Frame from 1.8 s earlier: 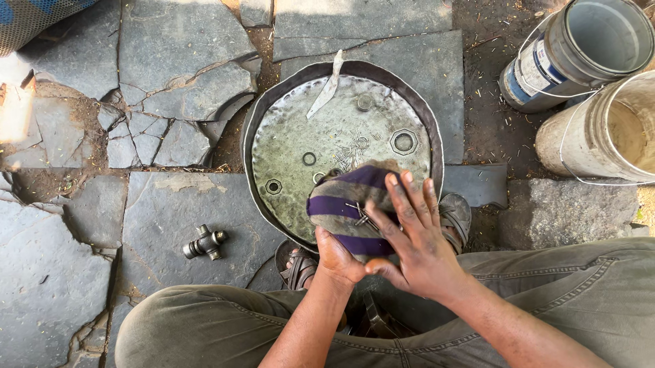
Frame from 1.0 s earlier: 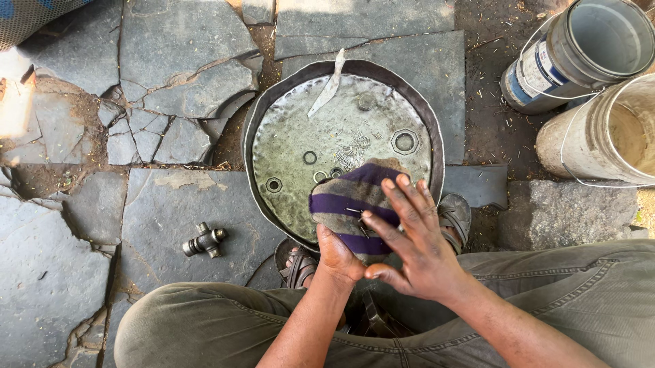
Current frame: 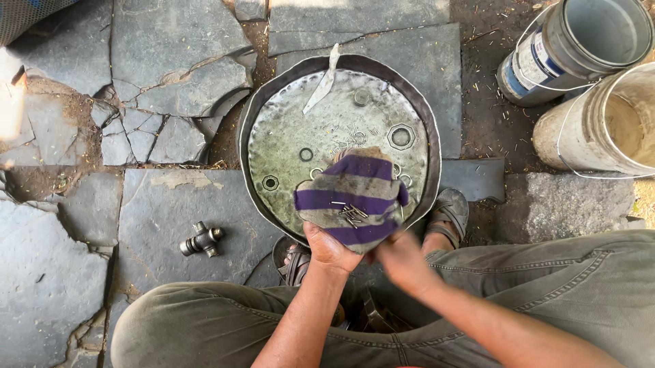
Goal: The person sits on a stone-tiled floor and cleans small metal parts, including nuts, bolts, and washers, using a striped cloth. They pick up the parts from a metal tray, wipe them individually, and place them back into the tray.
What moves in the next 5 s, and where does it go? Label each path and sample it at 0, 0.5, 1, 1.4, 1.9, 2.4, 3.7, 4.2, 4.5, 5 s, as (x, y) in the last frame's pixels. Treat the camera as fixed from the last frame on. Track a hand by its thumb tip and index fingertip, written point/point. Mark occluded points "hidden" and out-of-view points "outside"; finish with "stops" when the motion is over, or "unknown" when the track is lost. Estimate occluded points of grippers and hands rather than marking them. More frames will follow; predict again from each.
purple and grey striped cloth: (350, 200) (395, 205) (379, 205) (380, 203) (380, 202) (377, 205) (377, 203) (379, 198) (375, 198) (384, 201)
left hand: (312, 200)/(343, 181) (355, 203)/(376, 190) (368, 213)/(380, 206) (365, 212)/(378, 204) (367, 212)/(378, 205) (368, 214)/(379, 204) (364, 207)/(382, 197) (358, 204)/(375, 187) (351, 196)/(372, 180) (356, 203)/(374, 190)
right hand: (370, 242)/(361, 246) (398, 242)/(395, 233) (384, 242)/(391, 228) (383, 236)/(388, 226) (383, 236)/(381, 219) (386, 239)/(383, 221) (391, 240)/(385, 218) (398, 220)/(397, 215) (399, 232)/(392, 220) (398, 228)/(397, 212)

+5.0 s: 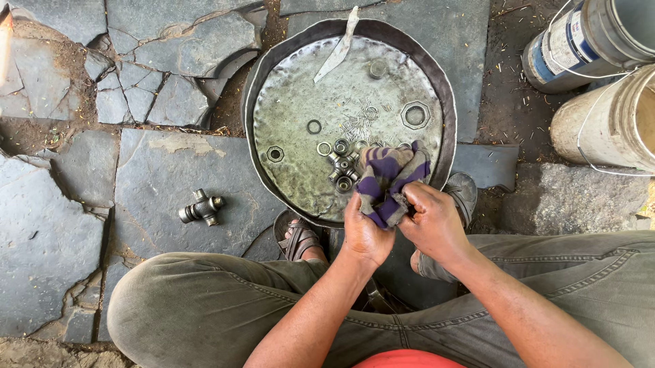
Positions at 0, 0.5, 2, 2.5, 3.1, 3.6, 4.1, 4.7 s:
purple and grey striped cloth: (390, 182) (381, 178) (388, 164) (378, 168) (385, 178) stops
bunch of small metal pins: hidden (376, 190) (386, 173) (385, 180) (390, 181) (397, 184) (394, 185) (389, 183)
left hand: (361, 182)/(380, 170) (343, 172)/(374, 154) (329, 160)/(362, 149) (332, 162)/(368, 147) (341, 162)/(378, 151) (349, 167)/(384, 152) (354, 165)/(381, 150) (359, 170)/(381, 155)
right hand: (403, 210)/(403, 194) (407, 215)/(400, 194) (428, 176)/(431, 160) (421, 178)/(423, 162) (435, 173)/(443, 163) (423, 171)/(430, 165) (414, 183)/(416, 170) (416, 187)/(420, 177)

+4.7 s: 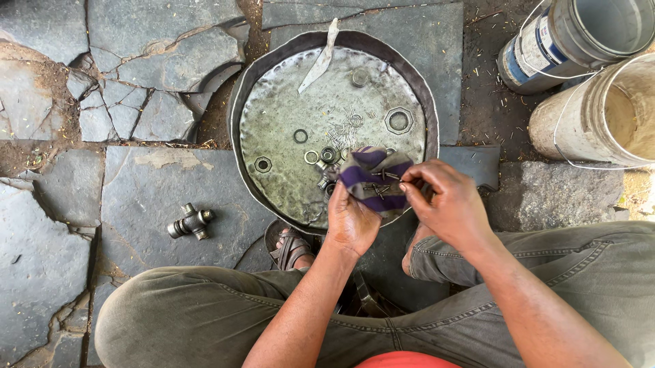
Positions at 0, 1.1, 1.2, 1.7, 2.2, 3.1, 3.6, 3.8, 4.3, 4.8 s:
left hand: (348, 173)/(370, 158) (384, 188)/(389, 192) (385, 189)/(386, 198) (381, 186)/(383, 182) (385, 191)/(386, 193) (385, 188)/(385, 192) (383, 188)/(383, 191) (380, 189)/(382, 189) (386, 187)/(390, 188) (392, 192)/(395, 194)
right hand: (405, 187)/(408, 178) (399, 189)/(402, 181) (400, 192)/(403, 182) (406, 181)/(405, 173) (398, 195)/(396, 188) (397, 191)/(395, 184) (401, 195)/(396, 187) (397, 189)/(396, 181) (404, 197)/(398, 187) (403, 191)/(403, 185)

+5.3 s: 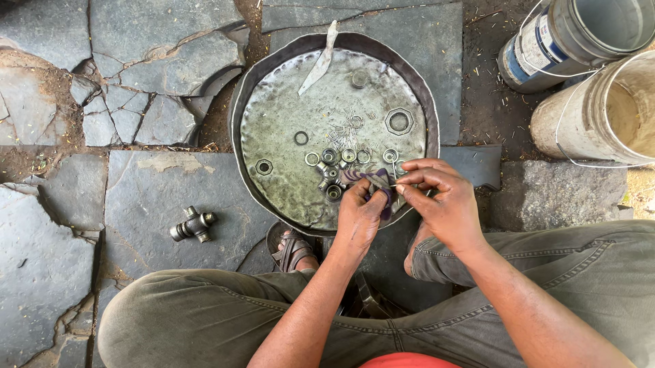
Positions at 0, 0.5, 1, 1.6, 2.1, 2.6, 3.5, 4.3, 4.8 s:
left hand: (385, 191)/(388, 191) (387, 193)/(382, 201) (388, 190)/(390, 187) (386, 187)/(390, 186) (384, 187)/(389, 188) (386, 191)/(388, 187) (380, 189)/(375, 186) (383, 188)/(379, 189) (383, 190)/(382, 185)

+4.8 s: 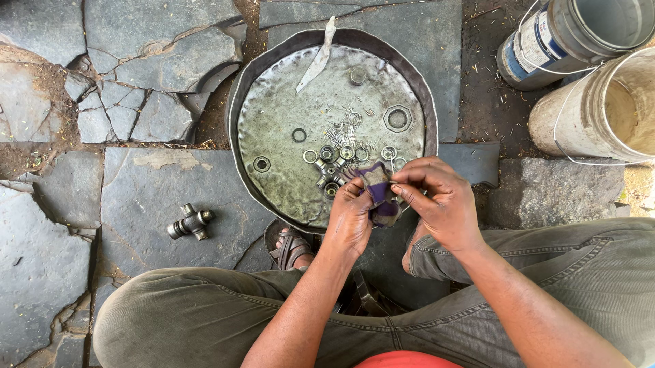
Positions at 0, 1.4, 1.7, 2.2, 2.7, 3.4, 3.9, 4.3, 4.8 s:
purple and grey striped cloth: (378, 191) (375, 192) (373, 187) (380, 199) (362, 189) (365, 192) (372, 186) (375, 185) (378, 184)
thin steel needle pin: (392, 183) (389, 184) (391, 181) (408, 177) (431, 179) hidden hidden hidden hidden
thin steel needle pin: hidden hidden hidden hidden hidden hidden (390, 184) (398, 180) (402, 178)
left hand: (379, 189)/(379, 183) (379, 186)/(382, 179) (384, 186)/(390, 182) (372, 184)/(379, 182) (353, 181)/(365, 174) (347, 174)/(366, 168) (351, 175)/(369, 161) (357, 181)/(374, 169) (370, 181)/(379, 170)
right hand: (398, 190)/(398, 178) (396, 190)/(399, 177) (397, 189)/(399, 176) (420, 175)/(417, 175) (444, 180)/(438, 168) (436, 167)/(435, 145) (402, 190)/(404, 178) (402, 185)/(407, 179) (411, 181)/(410, 171)

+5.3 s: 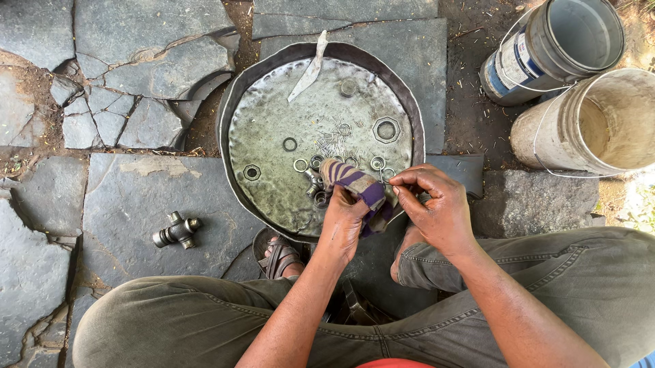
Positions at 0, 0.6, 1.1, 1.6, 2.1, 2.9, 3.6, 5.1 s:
purple and grey striped cloth: (362, 191) (368, 197) (364, 204) (364, 204) (364, 198) (368, 204) (367, 202) (365, 197)
thin steel needle pin: (387, 183) (385, 187) (382, 195) (381, 194) (384, 189) (384, 193) (384, 196) (385, 187)
left hand: (377, 191)/(366, 177) (380, 197)/(378, 192) (365, 194)/(374, 190) (368, 195)/(373, 194) (369, 193)/(370, 187) (370, 202)/(371, 192) (370, 197)/(367, 192) (372, 198)/(372, 195)
right hand: (398, 189)/(395, 181) (392, 196)/(391, 184) stops

